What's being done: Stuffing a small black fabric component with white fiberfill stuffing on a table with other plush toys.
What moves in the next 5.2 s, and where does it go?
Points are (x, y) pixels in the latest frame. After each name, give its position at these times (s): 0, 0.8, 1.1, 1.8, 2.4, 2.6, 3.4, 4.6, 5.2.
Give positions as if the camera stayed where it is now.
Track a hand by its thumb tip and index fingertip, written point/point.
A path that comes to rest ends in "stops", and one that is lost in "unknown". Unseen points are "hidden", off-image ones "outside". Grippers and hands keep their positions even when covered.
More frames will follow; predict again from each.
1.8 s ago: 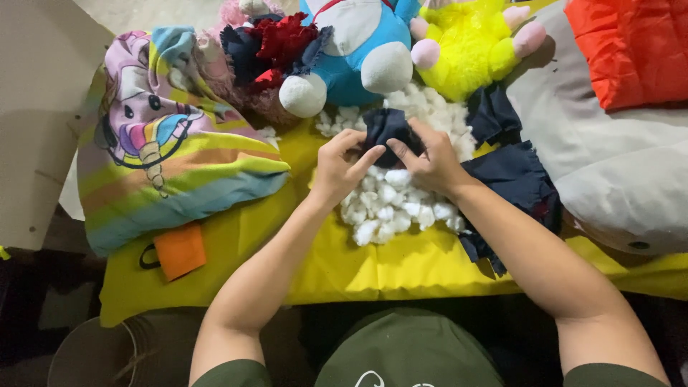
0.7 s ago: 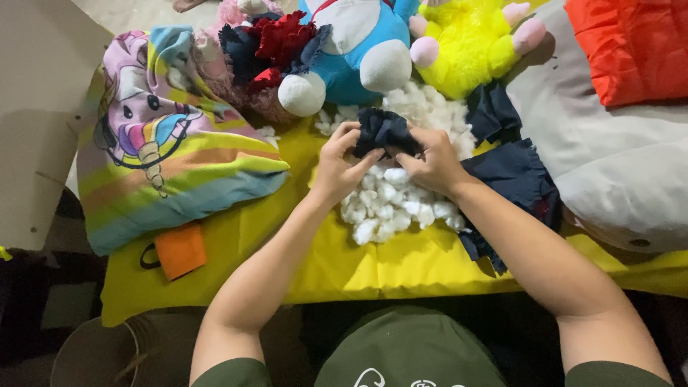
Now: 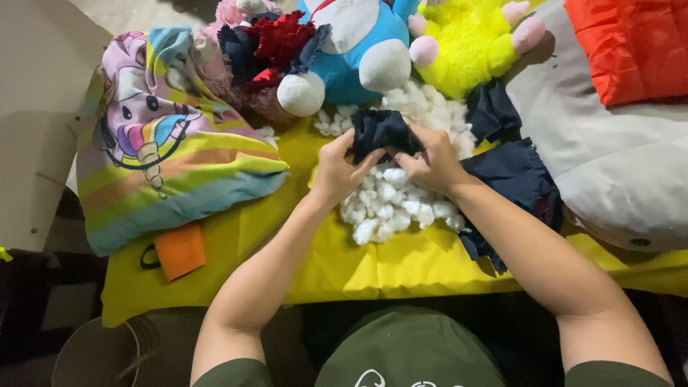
small black fabric piece: (382, 132) (380, 130) (380, 129) (381, 129) (384, 132) (385, 134) (406, 112) (367, 133) (365, 131)
left hand: (378, 148)/(369, 149) (378, 148)/(371, 149) (375, 147)/(370, 146) (377, 150)/(374, 147) (376, 150)/(374, 145) (378, 148)/(369, 153) (374, 145)/(375, 128) (386, 154)/(368, 164) (373, 145)/(368, 161)
right hand: (393, 153)/(392, 147) (392, 146)/(393, 145) (390, 142)/(393, 140) (391, 135)/(395, 137) (397, 150)/(397, 146) (394, 146)/(396, 143) (413, 131)/(415, 121) (393, 136)/(397, 120) (390, 140)/(392, 129)

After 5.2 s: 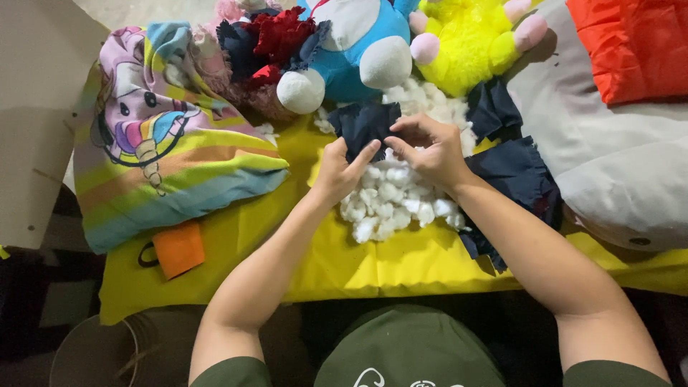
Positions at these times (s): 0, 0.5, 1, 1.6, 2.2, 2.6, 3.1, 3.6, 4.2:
small black fabric piece: (364, 128) (361, 129) (361, 128) (361, 128) (361, 128) (360, 128) (361, 128) (367, 125) (383, 116)
left hand: (373, 142)/(368, 159) (368, 150)/(365, 149) (370, 150)/(366, 148) (371, 152)/(365, 150) (372, 147)/(365, 152) (368, 148)/(360, 142) (367, 147)/(360, 147) (373, 142)/(350, 159) (376, 150)/(368, 149)
right hand: (390, 137)/(392, 127) (393, 138)/(392, 129) (388, 144)/(388, 132) (388, 147)/(386, 138) (391, 145)/(386, 138) (394, 143)/(387, 137) (394, 142)/(388, 135) (400, 129)/(401, 111) (407, 121)/(408, 120)

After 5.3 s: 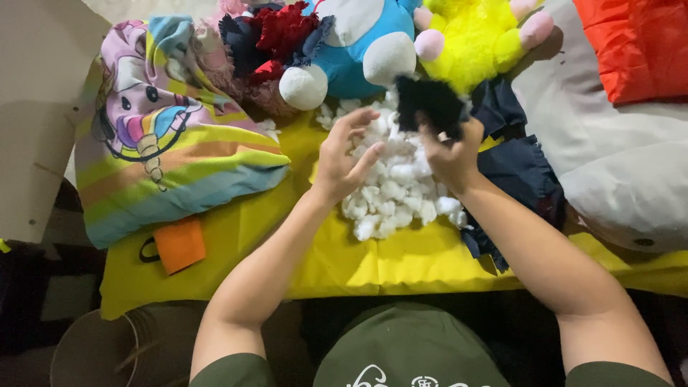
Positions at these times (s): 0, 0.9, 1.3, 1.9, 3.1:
small black fabric piece: (429, 104) (386, 143) (543, 62) (507, 171) (507, 171)
clump of white fiberfill: hidden hidden (412, 160) (395, 154) (391, 147)
left hand: (382, 142)/(372, 109) (376, 143)/(382, 140) (403, 176)/(411, 152) (392, 165)/(397, 147) (390, 154)/(388, 143)
right hand: (422, 116)/(424, 127) (393, 135)/(392, 135) (576, 47)/(566, 46) (494, 178)/(497, 143) (412, 106)/(397, 113)

